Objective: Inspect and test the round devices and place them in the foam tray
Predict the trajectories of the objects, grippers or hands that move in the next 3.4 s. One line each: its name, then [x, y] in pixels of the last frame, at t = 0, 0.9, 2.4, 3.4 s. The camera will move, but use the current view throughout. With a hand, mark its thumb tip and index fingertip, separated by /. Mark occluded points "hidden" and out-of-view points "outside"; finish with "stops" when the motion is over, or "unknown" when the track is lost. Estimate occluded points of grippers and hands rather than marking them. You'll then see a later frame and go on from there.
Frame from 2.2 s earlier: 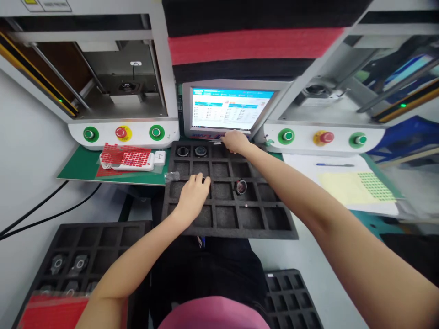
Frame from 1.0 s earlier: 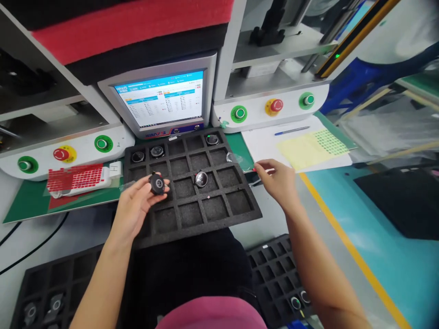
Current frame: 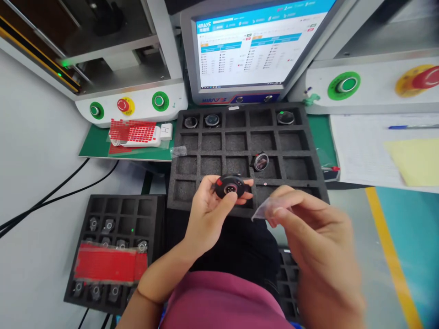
round black smartwatch body: [230, 187] [246, 197] [245, 200] [237, 199]
small red sticker: [219, 182] [236, 200] hidden hidden
left hand: [242, 188]/[232, 187] [251, 202]/[258, 186] [231, 206]/[244, 191] [231, 209]/[244, 190]
right hand: [266, 206]/[271, 217] [243, 199]/[252, 218] [257, 213]/[254, 217] [254, 205]/[252, 212]

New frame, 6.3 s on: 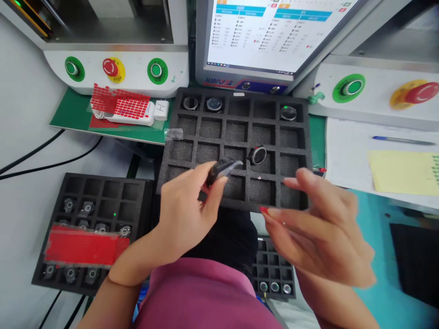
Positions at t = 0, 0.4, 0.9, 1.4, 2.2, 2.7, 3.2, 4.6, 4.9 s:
round black smartwatch body: [221, 171] [251, 199] [241, 98] [236, 105] stops
round black smartwatch body: [258, 155] [258, 155] [258, 155] [258, 155] [267, 199] [243, 202] [249, 195] [259, 195] [253, 191]
clear protective film: [231, 167] [258, 197] hidden hidden hidden hidden hidden hidden hidden
small red sticker: [264, 210] [337, 129] [389, 166] [401, 168] [316, 176] [287, 200] [260, 221] [281, 237] [270, 211]
left hand: [224, 179]/[221, 173] [257, 208]/[254, 197] [232, 99]/[235, 103] [256, 128]/[248, 126] [283, 235]/[270, 242] [261, 206]/[243, 205] [255, 201]/[245, 206] [269, 202]/[254, 208] [268, 199]/[250, 202]
right hand: [251, 210]/[262, 210] [300, 161]/[331, 143] [362, 177]/[386, 171] [365, 178]/[402, 173] [298, 207]/[311, 181] [260, 211]/[294, 200] [248, 222]/[256, 224] [257, 221]/[263, 237] [254, 218]/[271, 215]

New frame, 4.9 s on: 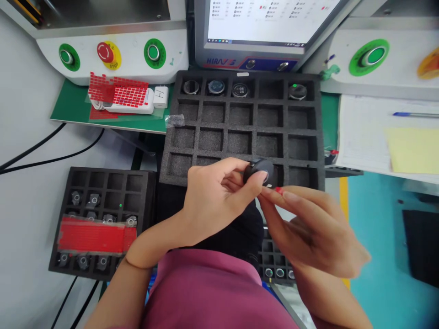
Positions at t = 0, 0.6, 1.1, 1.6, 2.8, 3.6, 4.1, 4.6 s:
round black smartwatch body: [259, 173] [250, 163] [217, 149] [223, 148] [216, 156] [255, 149] [251, 151] [243, 152]
clear protective film: hidden hidden [332, 130] [332, 130] [341, 129] [265, 160] [255, 153] [249, 152]
small red sticker: [279, 190] hidden hidden hidden hidden [324, 126] [309, 130] [306, 133]
small red sticker: hidden hidden hidden hidden hidden [295, 132] [285, 132] [283, 134]
left hand: [276, 176]/[256, 183] [251, 152]/[242, 163] [226, 141]/[214, 144] [239, 137]/[229, 146] [228, 147]/[216, 154] [251, 153]/[264, 142] [242, 158]/[258, 145] [250, 151]/[251, 148]

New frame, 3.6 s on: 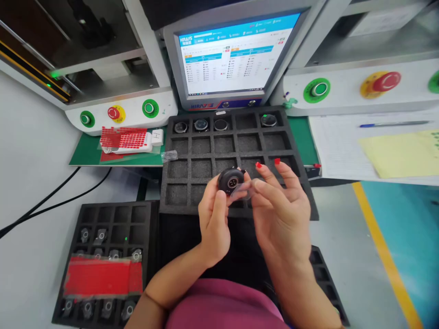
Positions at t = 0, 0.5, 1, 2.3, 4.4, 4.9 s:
round black smartwatch body: [231, 181] [229, 182] [225, 183] [247, 126] [245, 122] [245, 122]
clear protective film: [240, 190] [232, 185] [227, 184] [260, 120] hidden hidden
clear protective film: [169, 155] [169, 155] [169, 155] [169, 155] [209, 130] [222, 124]
small red sticker: [277, 161] [268, 164] [268, 166] [354, 179] [312, 162] [319, 161]
small red sticker: [259, 165] [252, 165] [252, 166] [325, 172] [292, 159] [299, 158]
left hand: [225, 187]/[235, 176] [221, 190]/[233, 177] [227, 183]/[232, 178] [251, 129]/[254, 127] [203, 126]/[201, 130] [219, 118]/[218, 121]
right hand: [254, 179]/[278, 166] [244, 177]/[268, 167] [240, 179]/[268, 171] [311, 189]/[355, 183] [273, 180]/[313, 165] [283, 173]/[316, 169]

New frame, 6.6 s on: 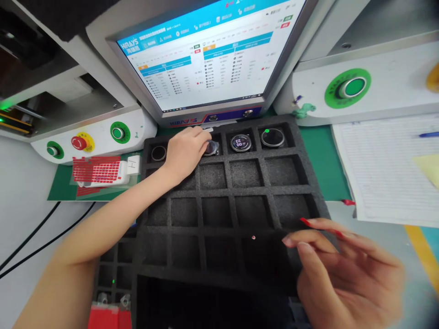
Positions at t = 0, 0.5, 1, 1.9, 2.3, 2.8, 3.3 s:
left hand: [203, 143]/[207, 142] [196, 139]/[207, 138] [201, 150]/[215, 143] [204, 149]/[215, 141] [211, 153]/[215, 143] [214, 159]/[211, 144] [211, 167]/[212, 144]
right hand: [294, 247]/[348, 243] [266, 151]/[268, 129] unknown

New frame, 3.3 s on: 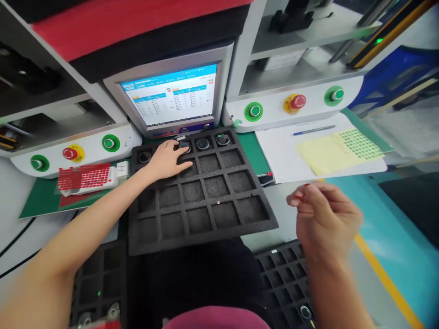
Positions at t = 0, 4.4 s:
left hand: [187, 164]/[186, 149] outside
right hand: [300, 184]/[303, 188] [216, 222]/[228, 211]

